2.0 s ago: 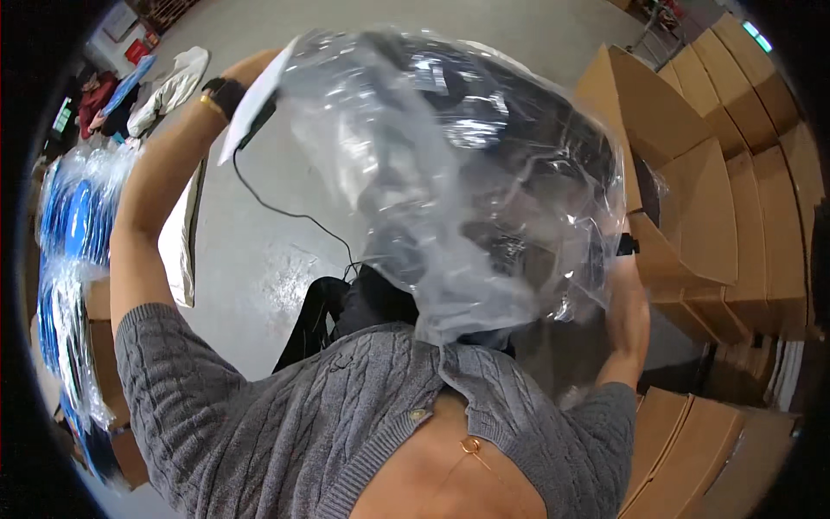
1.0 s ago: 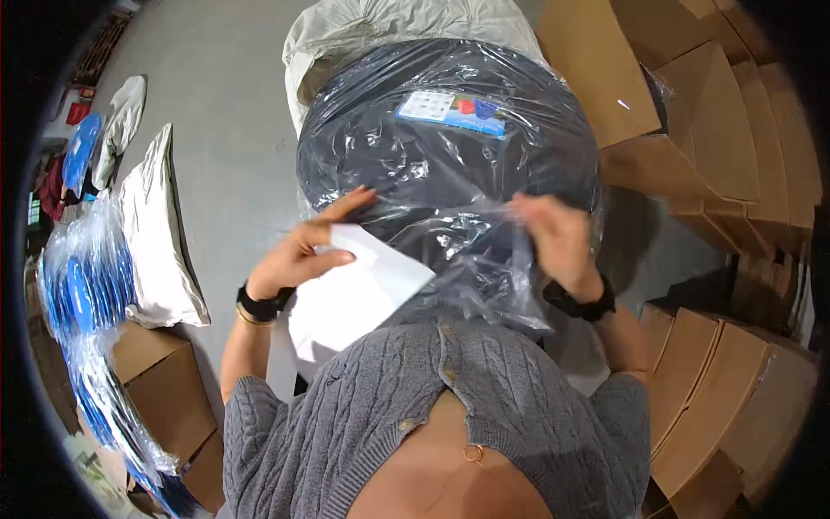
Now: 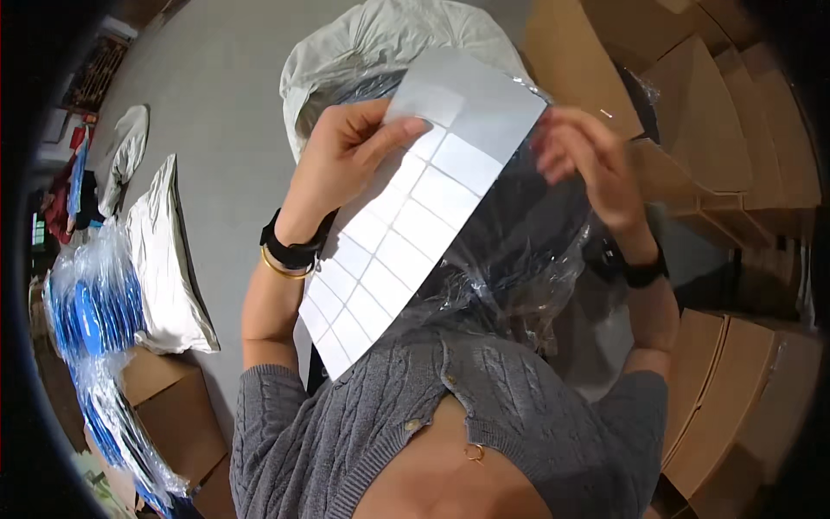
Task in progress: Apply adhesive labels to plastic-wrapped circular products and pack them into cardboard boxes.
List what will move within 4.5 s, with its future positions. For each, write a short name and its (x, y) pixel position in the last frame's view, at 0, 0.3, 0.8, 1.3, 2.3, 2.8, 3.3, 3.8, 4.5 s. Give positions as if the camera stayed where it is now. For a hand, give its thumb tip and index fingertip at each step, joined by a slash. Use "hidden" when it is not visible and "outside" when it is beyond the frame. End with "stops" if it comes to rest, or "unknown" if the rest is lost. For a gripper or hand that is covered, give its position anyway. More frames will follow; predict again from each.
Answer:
round black product in clear plastic wrap: (486, 227) (486, 227) (486, 227) (486, 227) (425, 149) (444, 161) (501, 133) (651, 82) (631, 81)
white sheet of adhesive labels: (409, 214) (403, 187) (442, 221) (373, 155) (412, 246) (296, 215) (303, 153) (542, 6) (461, 4)
small white warning label: hidden (444, 124) (449, 167) (591, 75) (464, 136) (459, 125) (487, 68) hidden hidden
left hand: (419, 125)/(417, 132) (423, 122)/(436, 107) (428, 161)/(433, 160) (357, 107)/(367, 116) (460, 212)/(459, 212) (267, 171)/(272, 175) (298, 157)/(313, 157) outside (419, 4)/outside
right hand: (564, 128)/(540, 134) (492, 133)/(488, 111) (475, 180)/(481, 156) (603, 91)/(595, 78) (467, 131)/(471, 137) (577, 181)/(599, 160) (632, 174)/(626, 160) (733, 141)/(733, 128) (580, 120)/(564, 113)

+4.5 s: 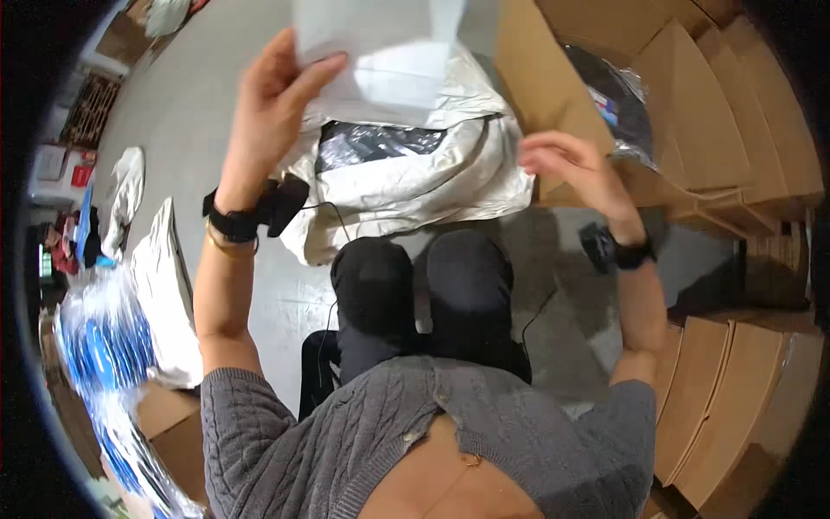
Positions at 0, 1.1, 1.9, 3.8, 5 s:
white sheet of adhesive labels: (376, 52) (378, 221) (334, 151) (217, 271) (234, 292)
round black product in clear plastic wrap: (376, 143) (384, 154) (402, 151) (366, 136) (360, 199)
left hand: (329, 66)/(333, 44) (370, 215)/(368, 217) (305, 137)/(320, 138) (180, 284)/(190, 252) (212, 266)/(232, 254)
right hand: (540, 153)/(524, 146) (436, 149)/(447, 172) (416, 169)/(425, 191) outside (537, 172)/(549, 140)

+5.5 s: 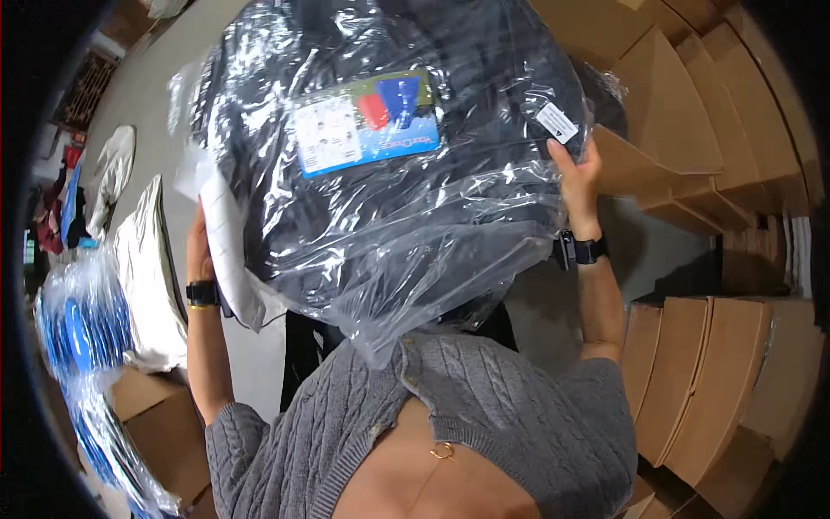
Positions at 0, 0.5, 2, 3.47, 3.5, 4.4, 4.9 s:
white sheet of adhesive labels: (227, 247) (161, 154) (292, 169) hidden hidden hidden hidden
round black product in clear plastic wrap: (389, 149) (386, 205) (368, 227) (438, 176) (437, 177) (435, 176) (440, 169)
left hand: (203, 202)/(223, 194) (114, 165)/(123, 154) (229, 157)/(243, 146) (501, 217)/(505, 210) (501, 217)/(506, 210) (507, 222)/(512, 213) (502, 208)/(516, 191)
right hand: (553, 143)/(564, 120) (523, 193)/(524, 183) (479, 139)/(472, 132) (525, 178)/(524, 166) (525, 179)/(524, 166) (517, 150)/(511, 145) (525, 150)/(520, 149)

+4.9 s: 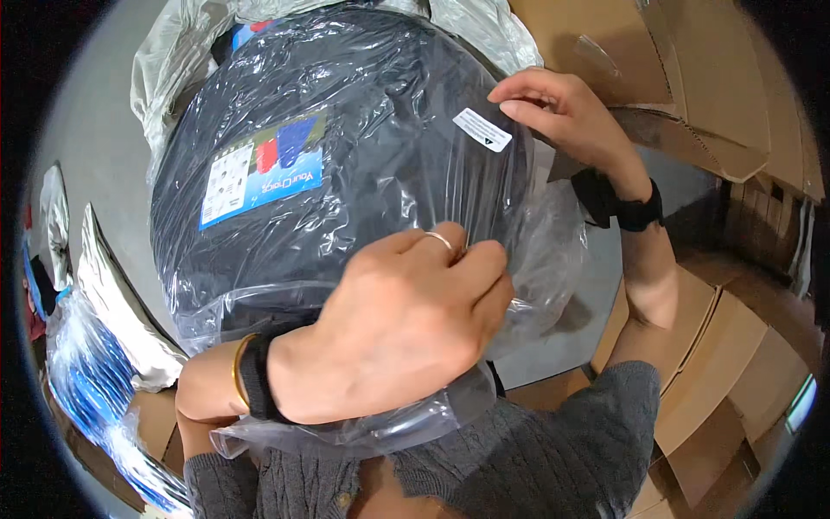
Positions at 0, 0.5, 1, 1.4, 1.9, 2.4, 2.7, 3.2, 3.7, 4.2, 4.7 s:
round black product in clear plastic wrap: (344, 195) (359, 190) (358, 195) (362, 204) (386, 195) (398, 192) (397, 195) (401, 191) (396, 185) (361, 173) (333, 206)
left hand: (461, 314)/(492, 270) (422, 327)/(458, 291) (437, 322)/(466, 285) (427, 135)/(453, 95) (488, 143)/(512, 125) (508, 137)/(515, 129) (514, 137)/(518, 127) (516, 133)/(519, 124) (466, 130)/(470, 106) (464, 267)/(486, 189) (306, 259)/(281, 244)
right hand: (512, 112)/(501, 105) (515, 148)/(512, 131) (512, 139)/(509, 133) (504, 171)/(517, 128) (523, 161)/(525, 160) (537, 152)/(527, 148) (537, 152)/(526, 149) (534, 154)/(524, 151) (535, 159)/(526, 159) (545, 147)/(531, 148) (540, 176)/(541, 201)

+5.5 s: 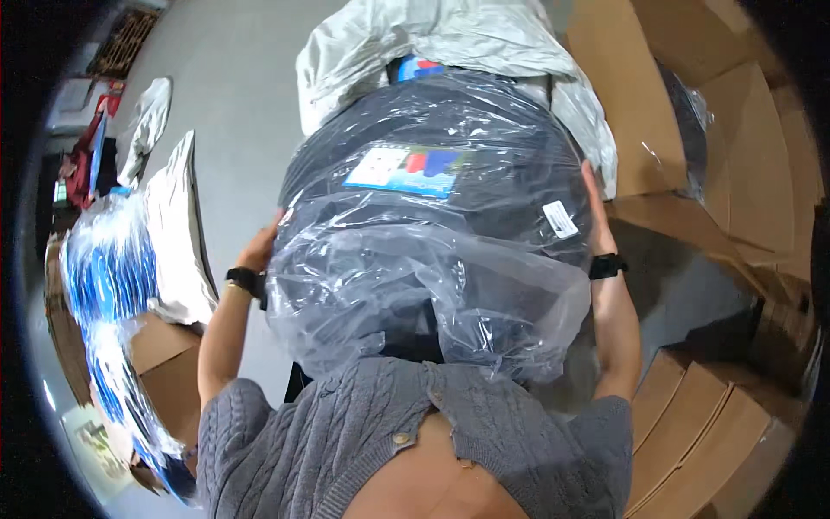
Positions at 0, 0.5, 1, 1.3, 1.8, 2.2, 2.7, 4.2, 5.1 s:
round black product in clear plastic wrap: (434, 214) (421, 99) (399, 144) (426, 160) (460, 153) (456, 222) (458, 227) (511, 248) (505, 248)
left hand: (286, 214)/(292, 224) (238, 168)/(247, 161) (103, 95)/(152, 53) (121, 129)/(157, 104) (317, 275)/(317, 245) (276, 256)/(284, 247) (260, 250)/(265, 212) (523, 324)/(546, 292) (532, 277)/(565, 253)
right hand: (592, 167)/(564, 170) (651, 192)/(647, 154) (778, 243)/(783, 175) (795, 287)/(802, 250) (635, 303)/(608, 292) (538, 316)/(531, 300) (518, 387)/(520, 384) (565, 312)/(573, 305) (582, 279)/(578, 271)

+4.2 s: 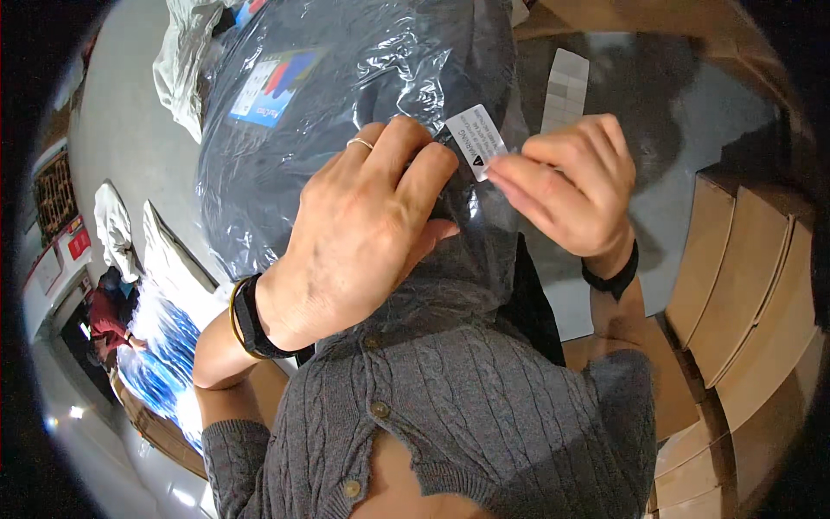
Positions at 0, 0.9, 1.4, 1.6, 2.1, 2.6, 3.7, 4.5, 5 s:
round black product in clear plastic wrap: (357, 136) (354, 140) (357, 142) (358, 144) (358, 140) (349, 141) (340, 136) (353, 131) (356, 129)
left hand: (443, 229)/(445, 169) (424, 154)/(454, 94) (440, 153)/(447, 94) (440, 159)/(430, 117) (397, 126)/(372, 105) (408, 164)/(400, 115) (318, 217)/(319, 199) (415, 179)/(412, 129) (415, 165)/(414, 89)
right hand: (512, 181)/(514, 168) (512, 119)/(502, 109) (507, 126)/(500, 105) (506, 121)/(516, 101) (502, 178)/(499, 177) (484, 155)/(502, 139) (477, 161)/(475, 129) (453, 252)/(446, 244) (472, 264)/(464, 249)

